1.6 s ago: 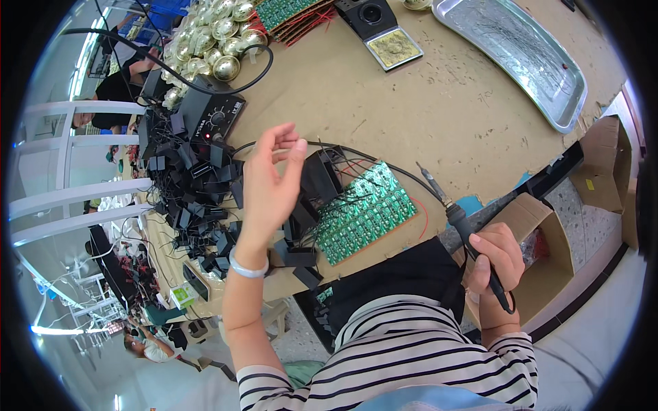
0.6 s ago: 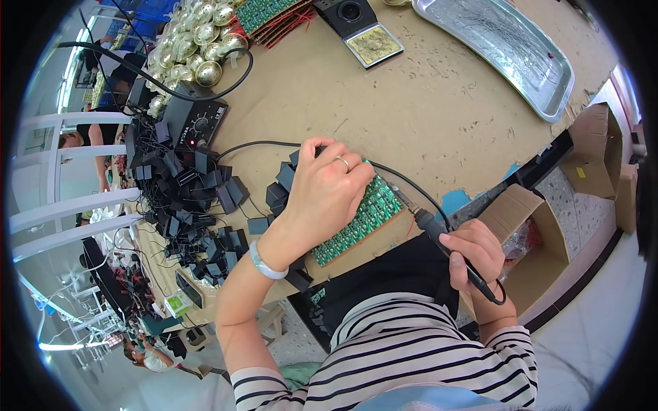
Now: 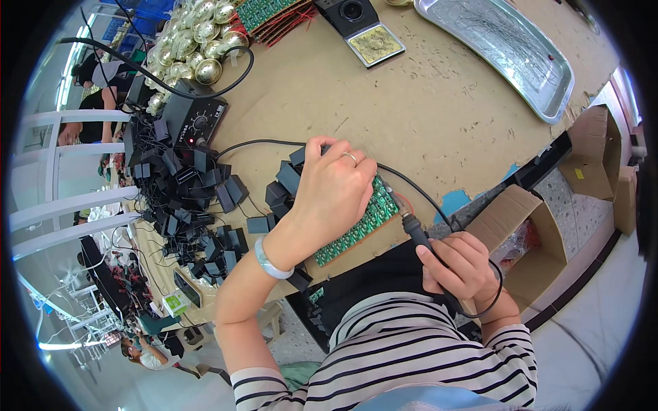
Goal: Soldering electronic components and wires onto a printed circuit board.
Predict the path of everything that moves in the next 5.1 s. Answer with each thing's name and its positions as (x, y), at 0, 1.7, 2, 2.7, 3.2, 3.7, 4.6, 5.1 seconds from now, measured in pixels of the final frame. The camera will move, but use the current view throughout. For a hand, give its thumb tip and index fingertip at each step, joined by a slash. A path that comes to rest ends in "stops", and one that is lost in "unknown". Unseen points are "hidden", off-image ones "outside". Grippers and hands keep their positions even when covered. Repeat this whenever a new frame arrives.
soldering iron with black handle: (423, 240) (407, 270) (387, 278) (378, 278) (375, 278) (373, 280) (398, 278) (395, 279)
black plastic box with wires: (323, 151) (290, 211) stops
black plastic box with wires: hidden (247, 260) hidden hidden hidden hidden hidden (292, 275)
left hand: (365, 179)/(365, 177) (231, 227)/(236, 222) (289, 258)/(292, 255) (310, 273)/(308, 258) (312, 252)/(306, 257) (312, 265)/(310, 260) (309, 261)/(307, 257) (325, 283)/(319, 270)
right hand: (433, 254)/(421, 244) (425, 290)/(418, 277) (409, 293)/(396, 287) (397, 288)/(381, 283) (393, 290)/(383, 282) (392, 292)/(374, 286) (415, 297)/(402, 288) (414, 300)/(402, 292)

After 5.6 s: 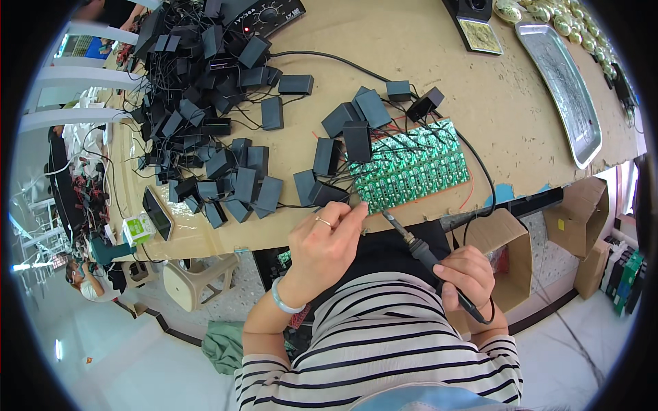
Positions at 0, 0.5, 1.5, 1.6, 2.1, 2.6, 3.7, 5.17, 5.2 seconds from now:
soldering iron with black handle: (429, 259) (418, 264) (441, 262) (441, 260) (439, 260) (443, 254) (436, 239) (441, 249) (441, 249)
left hand: (353, 219)/(364, 205) (365, 217)/(366, 207) (357, 213)/(356, 208) (356, 214)/(356, 209) (354, 222)/(356, 214) (251, 159)/(245, 166) (355, 184)/(356, 182) stops
right hand: (442, 276)/(438, 266) (431, 283)/(424, 271) (451, 289)/(446, 273) (452, 289)/(446, 272) (450, 290)/(447, 275) (459, 290)/(455, 269) (451, 258)/(445, 247) (451, 276)/(445, 260) (451, 276)/(445, 260)

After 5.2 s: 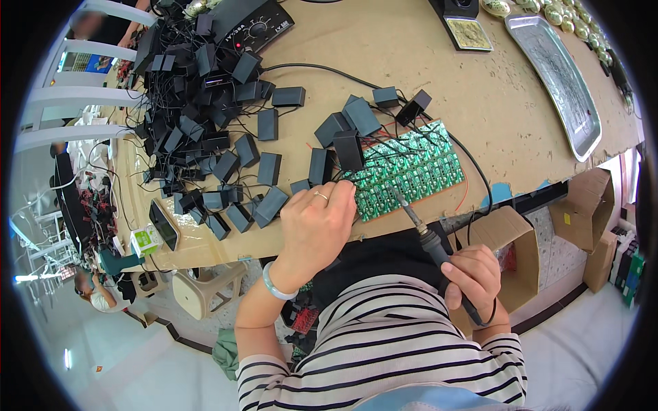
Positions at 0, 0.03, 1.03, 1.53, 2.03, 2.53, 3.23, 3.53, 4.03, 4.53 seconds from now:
soldering iron with black handle: (437, 252) (437, 252) (413, 255) (413, 253) (500, 231) (465, 249) (439, 261) stops
left hand: (350, 192)/(347, 191) (350, 192)/(347, 191) (352, 196)/(347, 196) (357, 197)/(352, 197) (358, 196)/(350, 197) (347, 227)/(349, 210) (351, 213)/(354, 204) (333, 228)/(342, 217) (282, 186)/(283, 180) (343, 226)/(356, 213)
right hand: (449, 278)/(441, 263) (448, 278)/(441, 263) (424, 281)/(419, 266) (426, 282)/(419, 268) (519, 268)/(515, 240) (485, 273)/(480, 255) (455, 277)/(452, 265) stops

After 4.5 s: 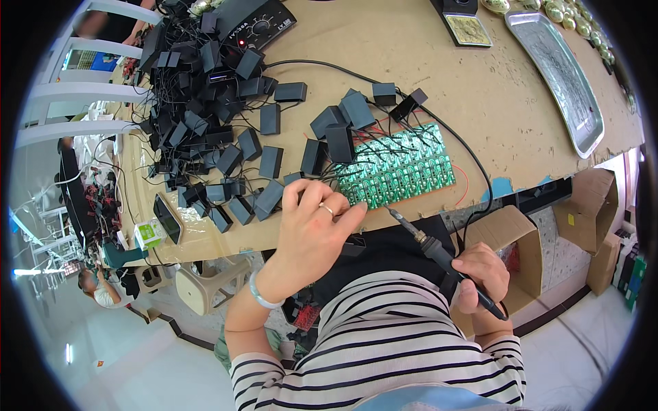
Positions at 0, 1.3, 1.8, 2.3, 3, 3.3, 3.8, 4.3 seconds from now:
soldering iron with black handle: (442, 258) (435, 263) (446, 253) (478, 233) (462, 228) (475, 249) (433, 239) (423, 241)
black plastic box with wires: hidden (313, 184) (311, 185) (323, 201) (323, 201) hidden hidden hidden
black plastic box with wires: (268, 198) (268, 198) (268, 198) (262, 193) (253, 187) (264, 186) (282, 185) (301, 185)
left hand: (343, 219)/(356, 206) (355, 211)/(351, 213) (355, 209)/(354, 208) (252, 165)/(236, 170) (228, 172)/(226, 159) (318, 161)/(320, 150) (356, 188)/(363, 180) (350, 196)/(358, 183)
right hand: (458, 275)/(456, 262) (435, 293)/(440, 272) (445, 287)/(454, 264) (488, 274)/(488, 260) (479, 256)/(477, 241) (482, 266)/(481, 247) (447, 258)/(443, 247) (436, 256)/(428, 245)

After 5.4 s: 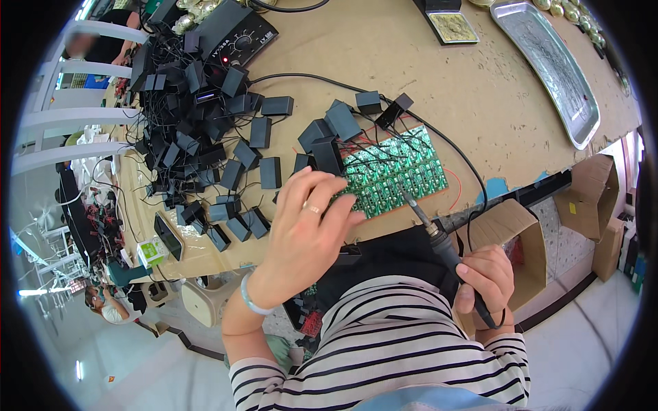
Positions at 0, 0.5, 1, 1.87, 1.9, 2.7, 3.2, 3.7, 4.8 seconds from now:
soldering iron with black handle: (449, 256) (440, 260) (428, 264) (434, 271) (438, 267) (453, 254) (449, 257) (425, 248) (438, 248)
black plastic box with wires: (257, 222) (257, 222) (257, 222) (257, 222) (257, 222) (250, 221) (238, 222) hidden hidden
left hand: (346, 215)/(348, 199) (325, 226)/(348, 205) (347, 232)/(358, 211) (349, 230)/(356, 209) (348, 230)/(355, 208) (255, 203)/(239, 199) (224, 201)/(228, 197) (352, 207)/(356, 199) (205, 146)/(214, 137)
right hand: (459, 275)/(457, 264) (453, 282)/(450, 272) (444, 279)/(437, 271) (440, 296)/(437, 281) (448, 293)/(443, 279) (463, 284)/(462, 266) (458, 277)/(457, 265) (442, 266)/(435, 254) (454, 269)/(447, 259)

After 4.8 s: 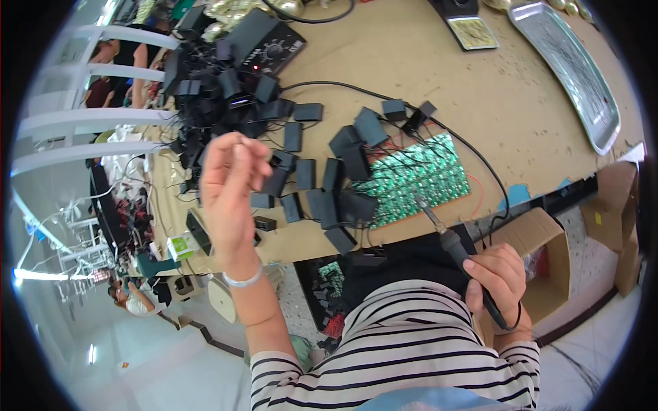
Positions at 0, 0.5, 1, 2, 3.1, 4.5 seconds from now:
soldering iron with black handle: (458, 252) (452, 251) (444, 248) (469, 253) (481, 260) (441, 268)
left hand: (240, 148)/(248, 141) (381, 197)/(383, 192) (384, 197)/(380, 195) (384, 198)/(379, 199) (386, 256)/(403, 240) (392, 222)/(398, 213)
right hand: (472, 274)/(466, 263) (467, 269)/(461, 259) (459, 265)/(450, 255) (482, 279)/(479, 265) (492, 273)/(488, 264) (447, 294)/(446, 278)

